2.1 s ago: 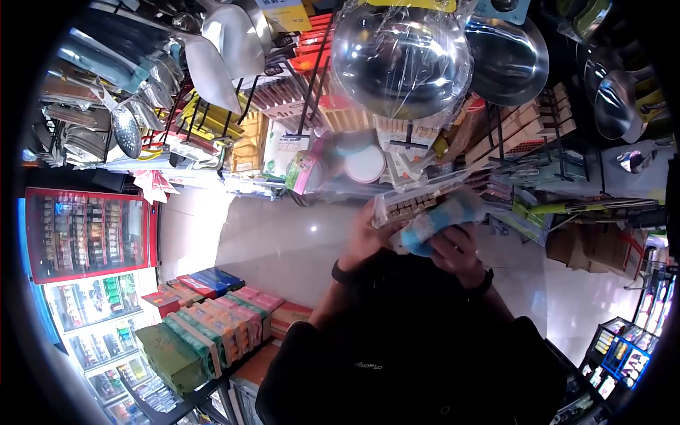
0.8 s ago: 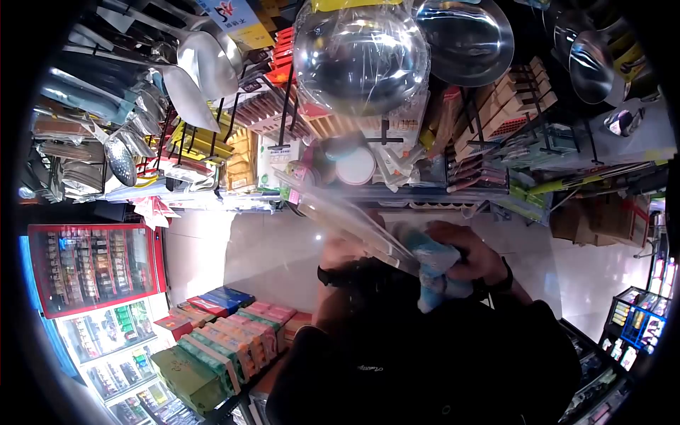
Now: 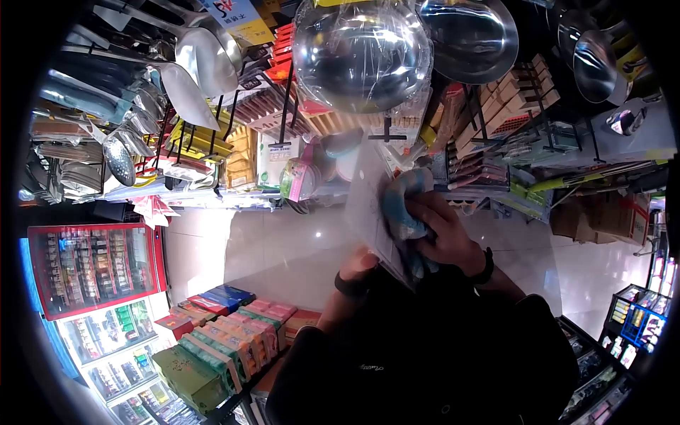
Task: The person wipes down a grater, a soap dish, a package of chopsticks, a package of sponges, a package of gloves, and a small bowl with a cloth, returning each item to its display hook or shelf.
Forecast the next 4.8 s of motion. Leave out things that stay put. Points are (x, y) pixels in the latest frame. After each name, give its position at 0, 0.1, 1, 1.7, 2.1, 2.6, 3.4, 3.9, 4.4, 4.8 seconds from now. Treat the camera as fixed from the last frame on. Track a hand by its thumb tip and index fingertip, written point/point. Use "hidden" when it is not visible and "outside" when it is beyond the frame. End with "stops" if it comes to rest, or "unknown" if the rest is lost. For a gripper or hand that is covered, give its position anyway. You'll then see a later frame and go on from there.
blue and white striped cloth: (406, 210) (405, 208) (375, 218) (369, 229) (376, 231) (378, 220) (363, 212) (429, 215) (442, 221) (420, 213)
pack of light bamboo chopsticks: (375, 218) (374, 217) (358, 213) (345, 221) (341, 219) (344, 216) (361, 207) (360, 215) (379, 213) (383, 215)
left hand: (383, 243)/(384, 204) (382, 248)/(386, 206) (366, 256)/(378, 228) (329, 246)/(346, 228) (331, 243)/(343, 225) (330, 244)/(342, 221) (358, 244)/(366, 215) (341, 246)/(352, 233) (363, 217)/(347, 193) (385, 236)/(352, 194)
right hand: (416, 239)/(405, 207) (416, 234)/(407, 200) (400, 239)/(381, 214) (395, 241)/(371, 220) (401, 247)/(377, 230) (404, 236)/(381, 212) (393, 237)/(364, 221) (440, 214)/(437, 183) (438, 224)/(426, 190) (411, 220)/(411, 184)

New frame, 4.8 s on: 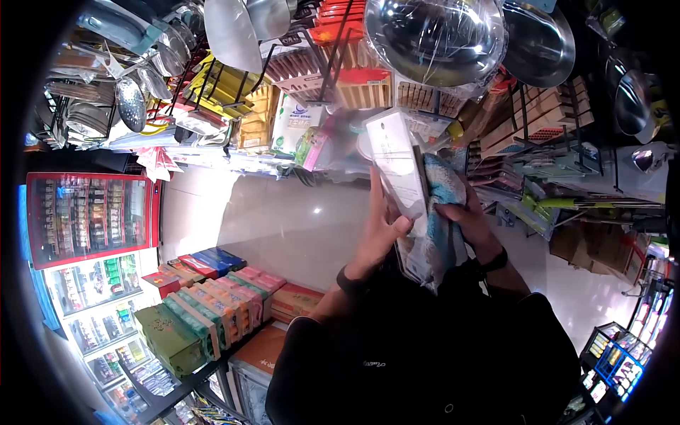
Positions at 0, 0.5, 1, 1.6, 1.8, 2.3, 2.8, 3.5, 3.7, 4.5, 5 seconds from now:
blue and white striped cloth: (444, 202) (421, 196) (416, 219) (413, 211) (433, 218) (439, 201) (462, 219) (451, 200) (457, 197) (466, 202) (468, 207)
pack of light bamboo chopsticks: (409, 197) (393, 212) (378, 206) (379, 183) (377, 179) (406, 176) (410, 177) (420, 187) (417, 187) (419, 169) (420, 149)
left hand: (411, 219)/(378, 171) (397, 227)/(399, 188) (372, 225)/(381, 206) (378, 204)/(378, 177) (375, 202)/(376, 173) (407, 205)/(407, 179) (401, 205)/(407, 174) (407, 216)/(414, 191) (408, 215)/(415, 194) (403, 193)/(414, 172) (405, 170)/(415, 144)
right hand: (435, 207)/(438, 171) (422, 213)/(419, 174) (429, 236)/(414, 212) (431, 244)/(411, 226) (443, 238)/(435, 206) (448, 229)/(439, 202) (465, 234)/(471, 202) (453, 227)/(455, 195) (458, 215)/(470, 180) (470, 221)/(478, 191) (471, 224)/(476, 195)

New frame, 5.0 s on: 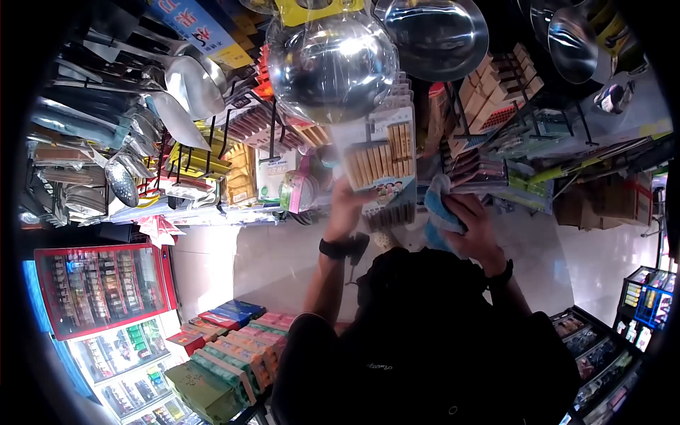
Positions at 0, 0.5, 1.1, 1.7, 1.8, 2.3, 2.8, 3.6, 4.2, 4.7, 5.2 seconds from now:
blue and white striped cloth: (440, 212) (441, 213) (449, 212) (388, 217) (373, 218) (313, 225) (308, 218) (298, 203) (253, 192) (256, 197) (281, 194)
pack of light bamboo chopsticks: (382, 170) (380, 142) (373, 152) stops
white and brown pack of dark chopsticks: (252, 127) (252, 127) (252, 127) (252, 127) (252, 127) (240, 137) (248, 137) (234, 169) (233, 180) (259, 191) (256, 197)
left hand: (371, 194)/(375, 168) (370, 167)/(375, 146) (363, 162)/(349, 148) (269, 166)/(248, 156) (265, 162)/(243, 151) (269, 152)/(255, 142) (269, 150)/(261, 147) (256, 184)/(251, 172) (259, 205)/(255, 195) (279, 217)/(275, 202) (273, 224)/(273, 209)
right hand: (448, 227)/(444, 199) (448, 229)/(444, 201) (456, 225)/(451, 194) (401, 229)/(391, 203) (385, 231)/(376, 203) (321, 237)/(316, 208) (314, 229)/(309, 199) (305, 222)/(298, 191) (263, 207)/(252, 186) (264, 212)/(251, 191) (293, 210)/(277, 187)

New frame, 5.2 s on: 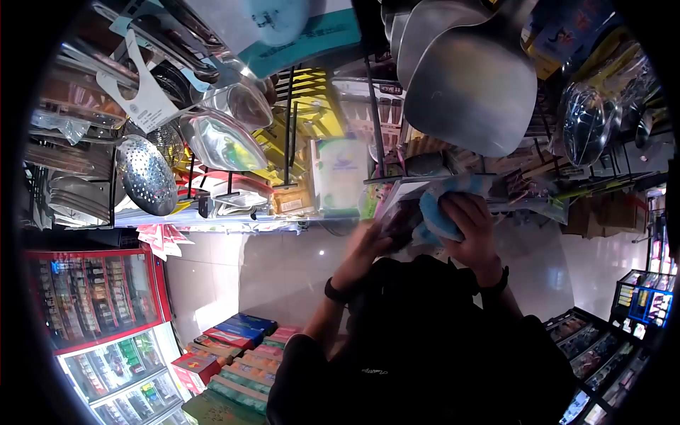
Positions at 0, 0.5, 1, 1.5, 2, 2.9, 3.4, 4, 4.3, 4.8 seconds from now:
blue and white striped cloth: (439, 210) (446, 210) (421, 233) (430, 224) (443, 208) (448, 219) (459, 217) (447, 223) (443, 213) (444, 229)
white and brown pack of dark chopsticks: (404, 212) (409, 213) (404, 196) (413, 196) (409, 210) (412, 202) (417, 208) (404, 201) stops
left hand: (386, 242)/(385, 224) (391, 242)/(384, 223) (388, 227)/(381, 218) (396, 231)/(393, 211) (400, 236)/(394, 220) (397, 235)/(392, 209) (402, 238)/(398, 208) (388, 231)/(382, 203) (394, 231)/(388, 205) (381, 230)/(376, 205)
right hand: (447, 229)/(441, 202) (450, 235)/(444, 215) (425, 257)/(408, 245) (432, 251)/(418, 236) (452, 230)/(450, 200) (446, 245)/(455, 215) (459, 228)/(475, 199) (454, 236)/(457, 206) (443, 234)/(451, 202) (449, 240)/(454, 211)

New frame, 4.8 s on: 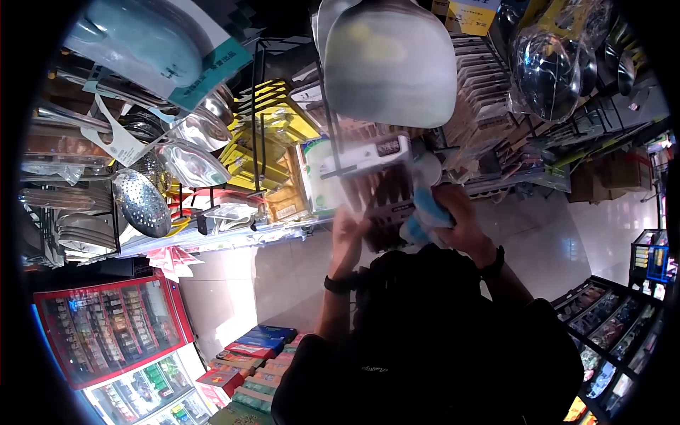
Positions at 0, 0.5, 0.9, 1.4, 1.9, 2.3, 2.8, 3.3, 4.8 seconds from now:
blue and white striped cloth: (425, 212) (413, 219) (425, 202) (404, 219) (410, 216) (415, 216) (420, 221) (429, 221) (472, 216)
white and brown pack of dark chopsticks: (380, 191) (369, 188) (386, 201) (366, 194) (359, 190) (362, 186) (357, 152) (345, 131) hidden
left hand: (367, 223)/(358, 199) (363, 218)/(352, 197) (378, 228)/(368, 218) (360, 226)/(351, 217) (354, 222)/(342, 202) (352, 218)/(342, 200) (347, 179)/(339, 173) (340, 153)/(337, 151) (404, 136)/(404, 126)
right hand: (433, 224)/(432, 193) (429, 240)/(416, 213) (433, 218)/(428, 192) (421, 240)/(401, 231) (431, 235)/(411, 222) (435, 232)/(417, 215) (437, 237)/(423, 213) (444, 238)/(432, 214) (481, 232)/(479, 209)

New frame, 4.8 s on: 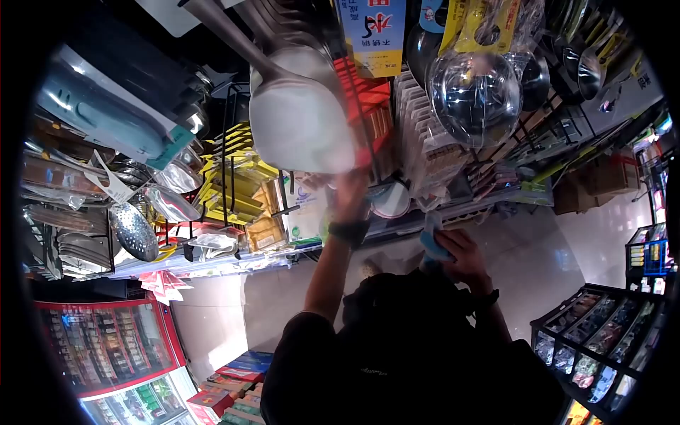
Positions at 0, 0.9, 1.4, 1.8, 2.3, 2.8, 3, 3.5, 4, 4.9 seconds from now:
blue and white striped cloth: (432, 242) (438, 221) (403, 238) (450, 232) (435, 231) (431, 211) (438, 208) (426, 213) (439, 211) (440, 210)
red pack of wooden chopsticks: (372, 133) (386, 207) (392, 210) (418, 224) (417, 219) (407, 213) (411, 213) (403, 208) (409, 213) (409, 212)
left hand: (365, 169)/(365, 160) (377, 235)/(374, 221) (380, 237)/(379, 225) (394, 241)/(395, 229) (393, 238)/(393, 231) (388, 241)/(389, 232) (386, 239)/(386, 231) stops
right hand: (443, 257)/(438, 235) (440, 236)/(449, 217) (415, 260)/(400, 242) (441, 242)/(445, 227) (434, 249)/(429, 231) (429, 240)/(422, 218) (439, 235)/(437, 211) (418, 247)/(414, 222) (440, 239)/(437, 215) (437, 236)/(437, 213)

